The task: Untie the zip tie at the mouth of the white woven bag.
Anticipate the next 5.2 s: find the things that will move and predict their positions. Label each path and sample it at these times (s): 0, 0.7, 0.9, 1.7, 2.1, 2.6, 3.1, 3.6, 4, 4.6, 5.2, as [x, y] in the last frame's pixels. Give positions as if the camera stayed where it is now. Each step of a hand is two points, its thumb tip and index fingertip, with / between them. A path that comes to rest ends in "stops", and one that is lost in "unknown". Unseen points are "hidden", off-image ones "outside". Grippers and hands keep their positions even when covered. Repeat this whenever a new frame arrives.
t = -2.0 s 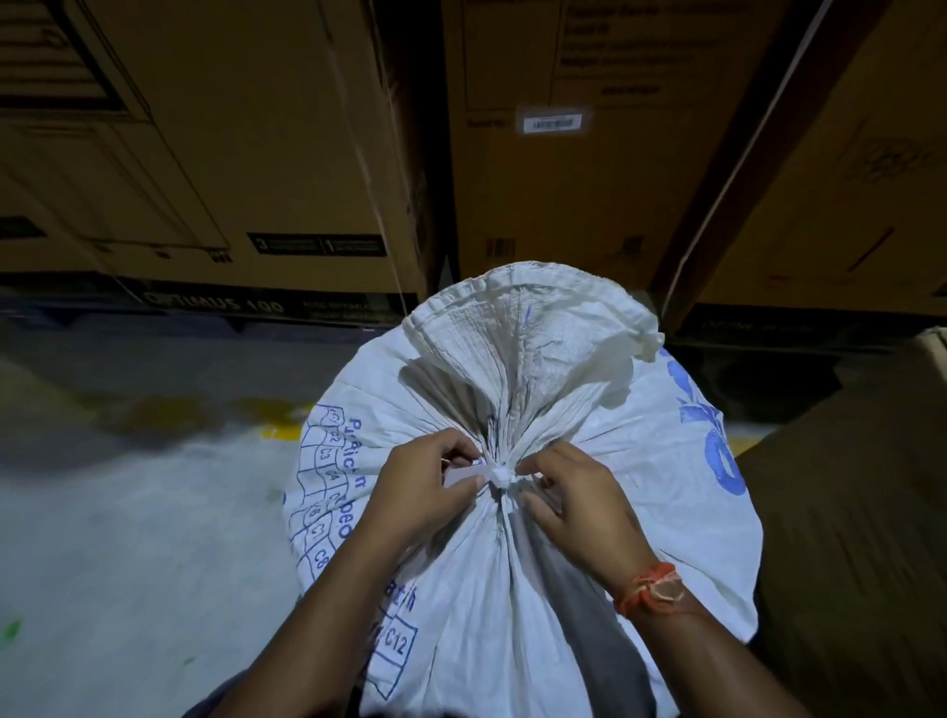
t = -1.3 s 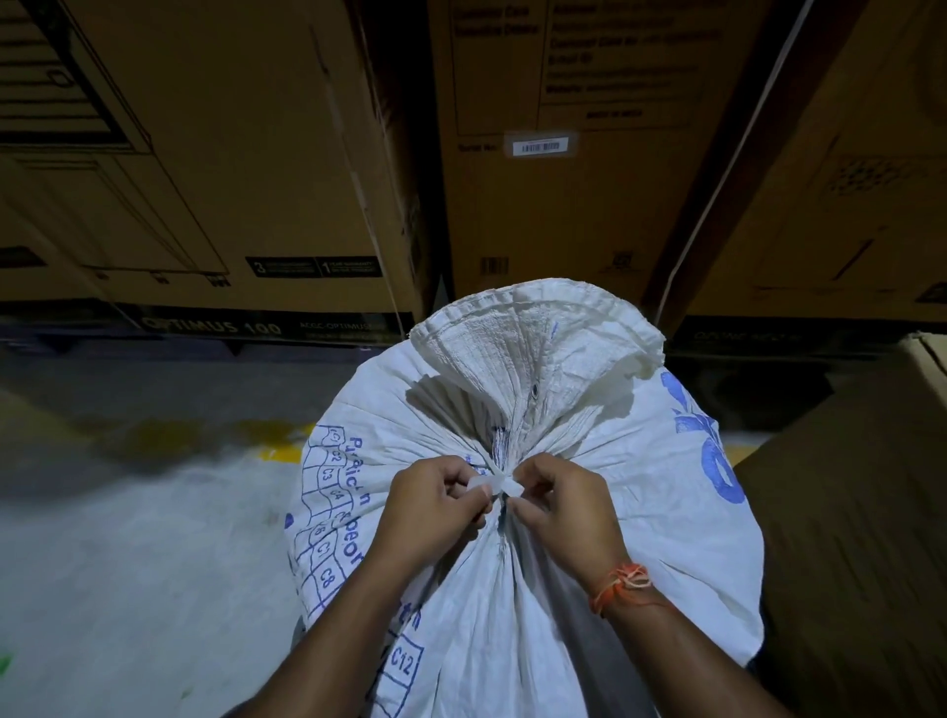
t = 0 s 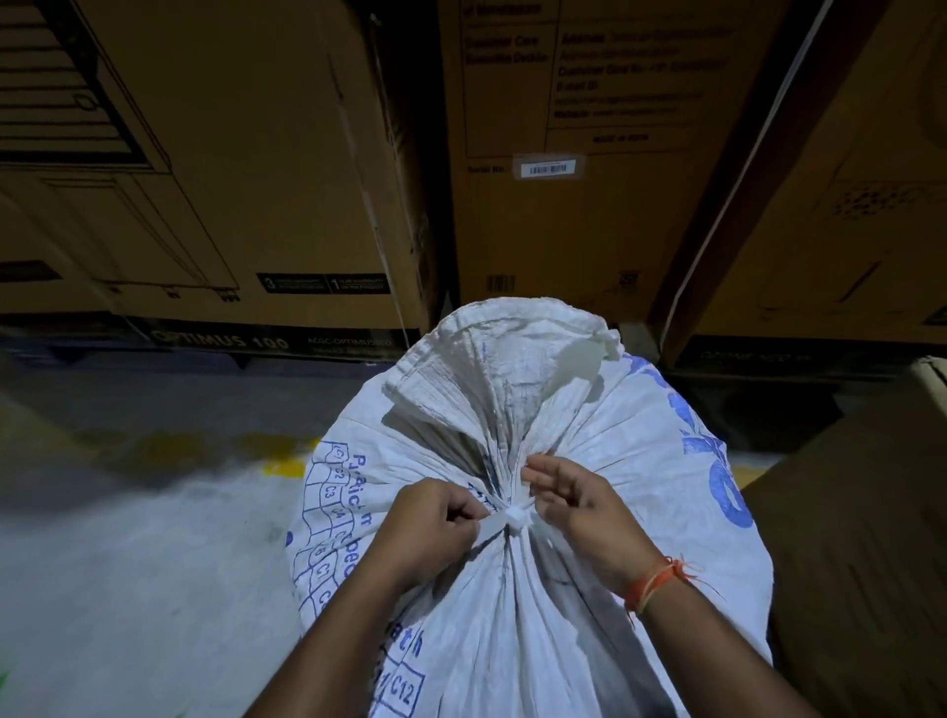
left hand: [470, 531]/[490, 532] [488, 501]/[496, 475] [500, 514]/[496, 482] [480, 503]/[479, 510] [488, 500]/[491, 501] [495, 500]/[498, 502] [494, 508]/[495, 505] [505, 508]/[498, 509] [501, 505]/[498, 509] [510, 535]/[517, 529] [502, 516]/[502, 510]
right hand: [552, 517]/[527, 468] [562, 526]/[555, 518] [537, 546]/[536, 535] [522, 527]/[520, 516] [517, 527]/[517, 513] [518, 524]/[521, 512] [522, 535]/[525, 521] [522, 526]/[528, 522] [540, 521]/[539, 520] [524, 529]/[529, 519] [526, 530]/[534, 516]

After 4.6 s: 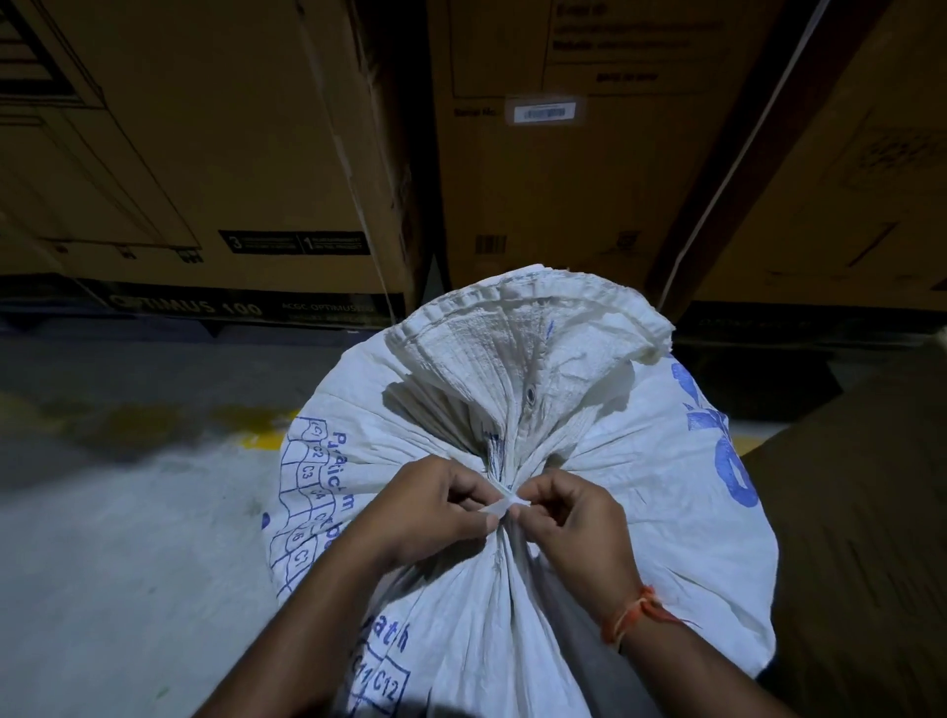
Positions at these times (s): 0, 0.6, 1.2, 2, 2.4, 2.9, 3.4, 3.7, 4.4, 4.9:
left hand: [501, 521]/[508, 515] [491, 498]/[492, 492] [495, 494]/[494, 499] [486, 492]/[486, 491] [490, 493]/[488, 493] [492, 493]/[490, 494] [478, 489]/[481, 487] stops
right hand: [515, 512]/[521, 502] [518, 514]/[526, 499] [518, 513]/[534, 497] [511, 514]/[518, 510] [515, 518]/[517, 510] [515, 516]/[517, 508] [519, 519]/[517, 508] [517, 518]/[516, 508] [524, 527]/[528, 526] [530, 527]/[532, 527]

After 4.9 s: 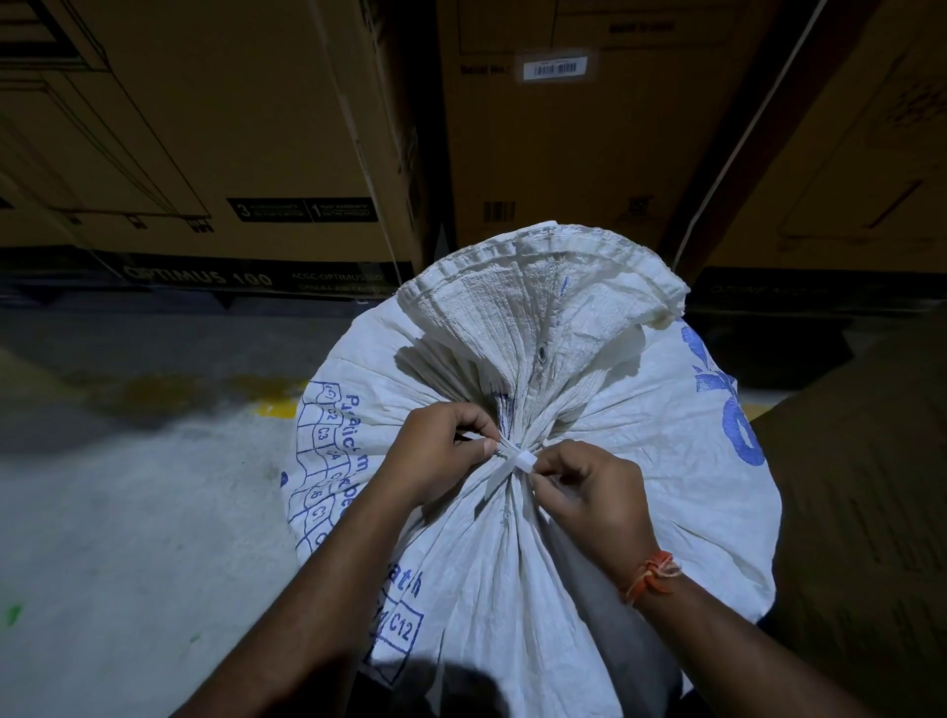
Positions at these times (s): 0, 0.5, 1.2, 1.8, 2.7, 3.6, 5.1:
right hand: [538, 482]/[540, 481] [533, 484]/[539, 481] [535, 485]/[540, 479] [527, 477]/[527, 457] stops

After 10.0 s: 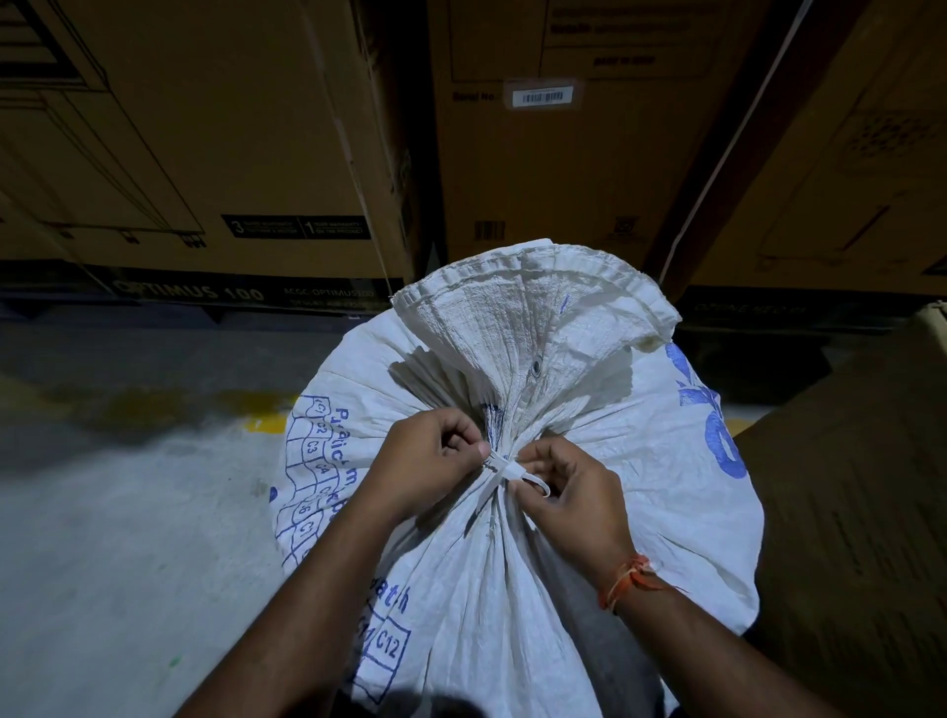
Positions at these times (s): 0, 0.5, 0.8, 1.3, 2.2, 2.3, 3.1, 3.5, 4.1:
left hand: [487, 449]/[478, 452] [493, 487]/[485, 483] [491, 484]/[481, 484] [492, 489]/[488, 483] [495, 484]/[485, 483] [495, 486]/[485, 486] [489, 485]/[482, 482] [484, 485]/[478, 481] [504, 468]/[495, 462]
right hand: [517, 487]/[521, 465] [508, 490]/[527, 493] [522, 496]/[528, 504] [515, 502]/[526, 507] [520, 495]/[523, 504] [520, 497]/[523, 505] [536, 496]/[563, 508] [511, 490]/[523, 496] [511, 474]/[512, 484]

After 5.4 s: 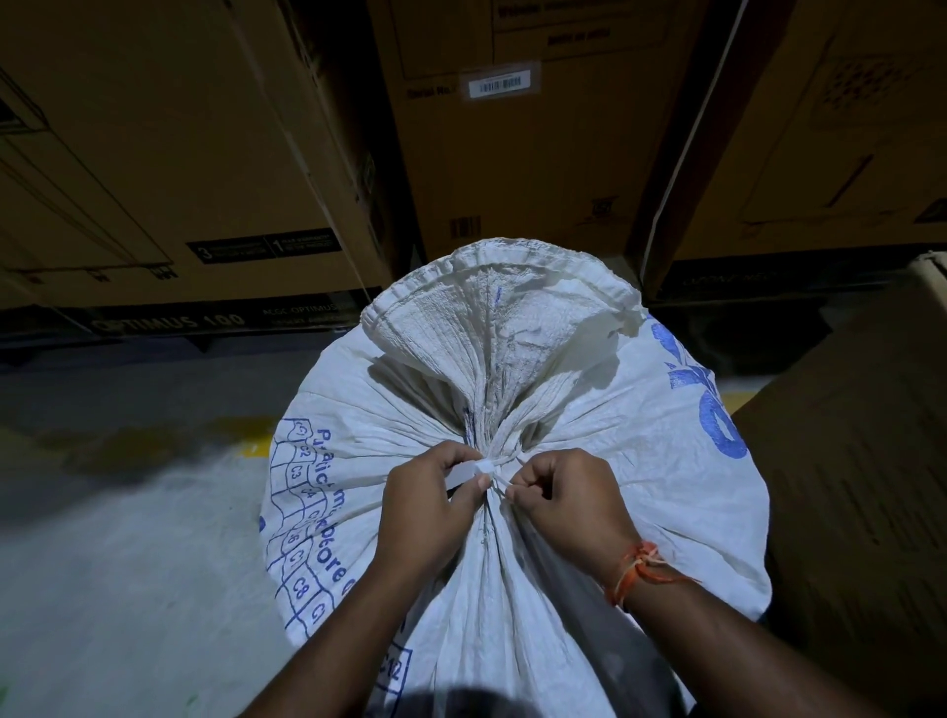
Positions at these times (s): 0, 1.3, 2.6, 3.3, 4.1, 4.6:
right hand: [510, 486]/[518, 503] [492, 494]/[520, 494] [515, 482]/[509, 486] [511, 483]/[517, 497] [516, 483]/[514, 486] [535, 488]/[515, 490]

